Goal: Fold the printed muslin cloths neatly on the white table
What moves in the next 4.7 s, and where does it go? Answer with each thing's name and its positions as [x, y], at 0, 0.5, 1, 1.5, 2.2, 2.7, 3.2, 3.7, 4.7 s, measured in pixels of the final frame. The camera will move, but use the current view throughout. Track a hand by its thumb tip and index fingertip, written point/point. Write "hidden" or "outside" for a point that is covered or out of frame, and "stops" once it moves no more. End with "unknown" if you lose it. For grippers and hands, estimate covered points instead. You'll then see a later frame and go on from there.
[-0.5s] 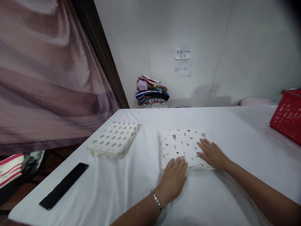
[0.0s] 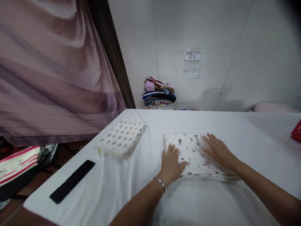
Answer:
white muslin cloth with small animal and tree prints: [195, 155] [194, 154] [197, 155] [206, 156] [209, 153] [208, 153] [207, 149] [207, 150] [199, 145]
left hand: [186, 162]/[179, 149] [184, 162]/[179, 149] [170, 151]/[165, 143] [190, 167]/[181, 153] [173, 146]/[174, 141] [170, 145]/[173, 142] [186, 147]/[185, 139] [186, 147]/[186, 139] [241, 154]/[239, 151]
right hand: [204, 150]/[203, 140] [205, 149]/[204, 140] [216, 156]/[222, 145] unknown

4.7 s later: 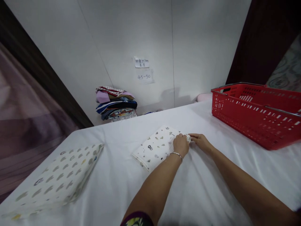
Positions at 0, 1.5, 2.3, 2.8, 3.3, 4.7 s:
left hand: [188, 141]/[187, 139] [189, 138]/[188, 137] [189, 136]/[189, 138] [189, 137]/[189, 137] [188, 135]/[188, 137] [187, 138]/[188, 140]

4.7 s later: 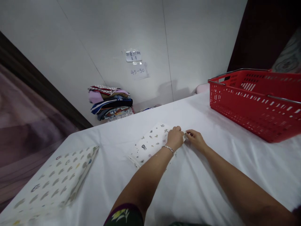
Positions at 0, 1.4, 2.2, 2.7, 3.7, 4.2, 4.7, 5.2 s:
white muslin cloth with small animal and tree prints: [156, 146] [156, 145] [157, 146] [158, 146] [158, 146] [161, 148] [165, 153] [163, 153]
left hand: [182, 135]/[183, 137] [184, 136]/[184, 134] [177, 150]/[178, 144] [181, 161]/[178, 146] [178, 163]/[176, 147] [167, 179]/[166, 161] [136, 165]/[134, 157] [136, 164]/[136, 163]
right hand: [186, 134]/[184, 134] [186, 136]/[184, 135] [187, 136]/[184, 133] [186, 134]/[183, 134] [180, 136]/[183, 136] [181, 140]/[185, 140] [180, 139]/[179, 133] [166, 144]/[166, 136]

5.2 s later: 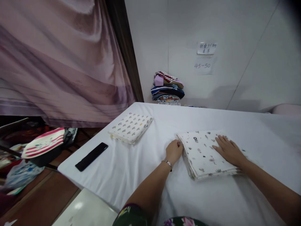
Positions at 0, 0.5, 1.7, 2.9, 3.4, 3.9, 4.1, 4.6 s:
left hand: [181, 145]/[181, 145] [182, 144]/[181, 146] [179, 137]/[180, 138] [178, 135]/[176, 133] stops
right hand: [215, 147]/[216, 139] [206, 137]/[207, 132] [206, 138]/[207, 132] [189, 141]/[188, 132] [182, 145]/[181, 137] [180, 159]/[180, 145] [179, 158]/[180, 144] [193, 162]/[191, 146]

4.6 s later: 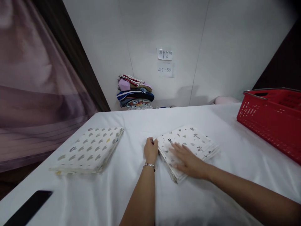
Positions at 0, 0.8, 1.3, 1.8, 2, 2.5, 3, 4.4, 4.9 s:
right hand: [175, 168]/[170, 150] [168, 153]/[167, 156] [164, 151]/[164, 154] [164, 159]/[163, 158] [165, 163]/[162, 158] [165, 162]/[161, 155] [166, 162]/[161, 155] [192, 134]/[192, 128] [194, 131]/[198, 127]

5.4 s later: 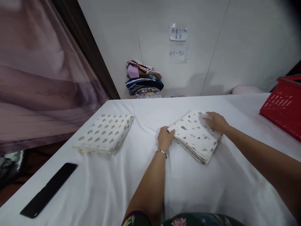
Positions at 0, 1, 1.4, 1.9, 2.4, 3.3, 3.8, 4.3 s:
white muslin cloth with small animal and tree prints: [196, 134] [201, 134] stops
left hand: [174, 130]/[169, 128] [202, 155]/[205, 154] [203, 152]/[203, 155] [203, 156]/[205, 155] [204, 155]/[206, 156] [204, 157]/[205, 155] stops
right hand: [205, 119]/[205, 115] [210, 159]/[212, 162] [208, 159]/[210, 164] [208, 160]/[209, 163] [208, 161]/[210, 163] [212, 161]/[215, 167] [207, 165]/[207, 168] [205, 160]/[206, 164]

